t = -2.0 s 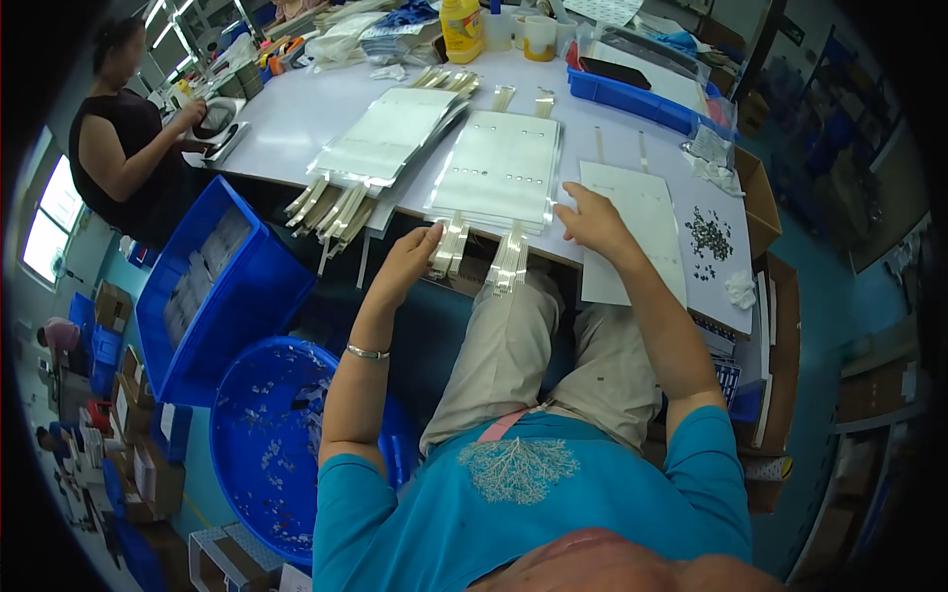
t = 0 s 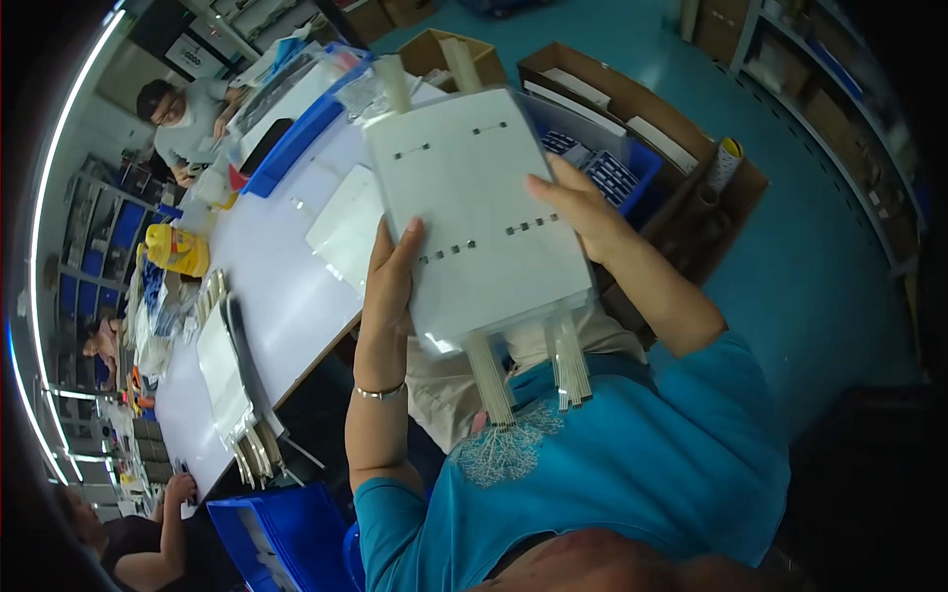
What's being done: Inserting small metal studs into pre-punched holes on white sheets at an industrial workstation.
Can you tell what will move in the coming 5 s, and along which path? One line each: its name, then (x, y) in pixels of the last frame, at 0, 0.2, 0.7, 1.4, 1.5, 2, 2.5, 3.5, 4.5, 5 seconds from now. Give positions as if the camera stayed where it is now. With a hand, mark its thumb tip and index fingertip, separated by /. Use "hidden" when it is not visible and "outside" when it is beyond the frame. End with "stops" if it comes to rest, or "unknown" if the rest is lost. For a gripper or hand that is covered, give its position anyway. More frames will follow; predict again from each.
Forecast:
stack of white sheets with ribbon tails: (477, 219) (638, 176) (708, 229) (675, 239) (670, 236) (673, 220) (672, 219) (666, 219) hidden hidden
left hand: (412, 217)/(412, 204) (532, 158)/(527, 144) (535, 176)/(542, 157) (515, 183)/(535, 175) (515, 186)/(533, 179) (516, 202)/(525, 194) (511, 206)/(522, 200) (539, 188)/(541, 185) (467, 413)/(430, 423) (452, 420)/(422, 433)
right hand: (523, 182)/(511, 161) (677, 177)/(668, 158) (711, 265)/(724, 265) (660, 294)/(670, 298) (656, 293)/(665, 298) (655, 297)/(663, 299) (652, 309)/(658, 310) (678, 333)/(676, 333) (451, 405)/(444, 406) (443, 401)/(438, 403)

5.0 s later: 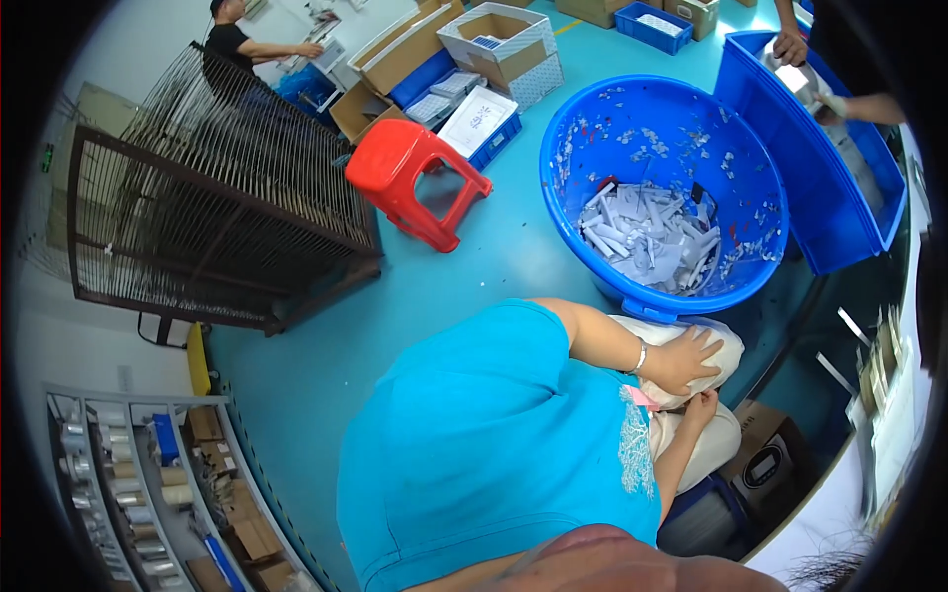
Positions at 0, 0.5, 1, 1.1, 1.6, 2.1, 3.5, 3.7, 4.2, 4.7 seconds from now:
round blue scrap bin: (662, 197) (662, 197) (662, 197) (662, 197) (662, 197) (665, 197) (677, 190) (672, 189) (685, 182) (675, 191)
left hand: (685, 393)/(716, 372) (689, 401)/(718, 384) (687, 394)/(716, 375) (687, 395)/(716, 377) (617, 227)/(620, 200) (571, 189)/(535, 165) (590, 218)/(589, 209) (575, 221)/(571, 218) (577, 224)/(570, 213) (561, 242)/(548, 242)
right hand: (696, 389)/(700, 387) (700, 409)/(702, 404) (698, 404)/(700, 399) (697, 406)/(699, 401) (700, 408)/(703, 402) (719, 393)/(724, 389) (720, 256)/(723, 258) (708, 255)/(711, 256) (694, 268)/(696, 269) (683, 280)/(686, 279)

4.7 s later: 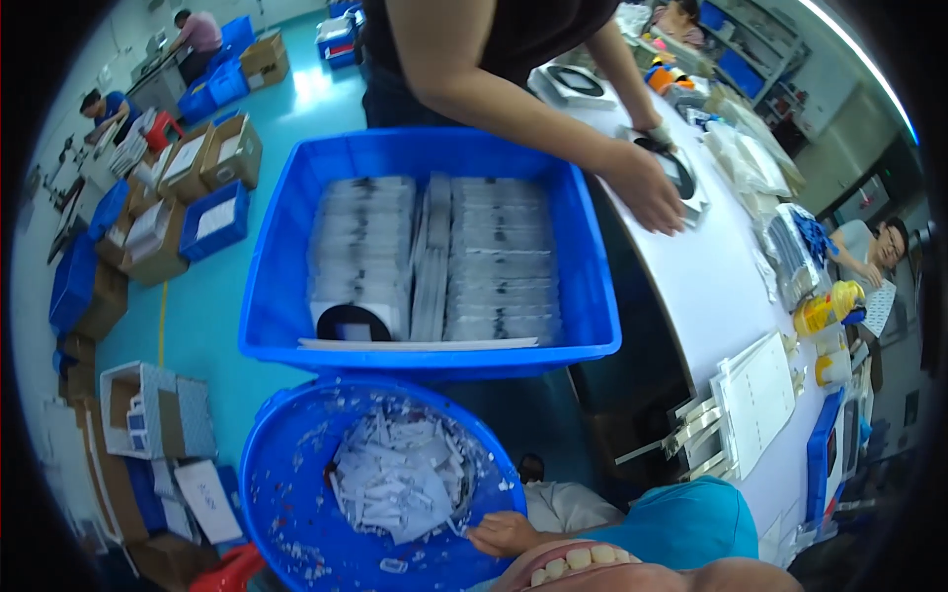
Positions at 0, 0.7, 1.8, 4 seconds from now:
round blue scrap bin: (382, 488) (381, 505) (378, 505) (291, 588)
left hand: (378, 576)/(372, 582) outside outside outside
right hand: (472, 539)/(472, 536) (478, 533)/(480, 531) (496, 502)/(501, 483) outside

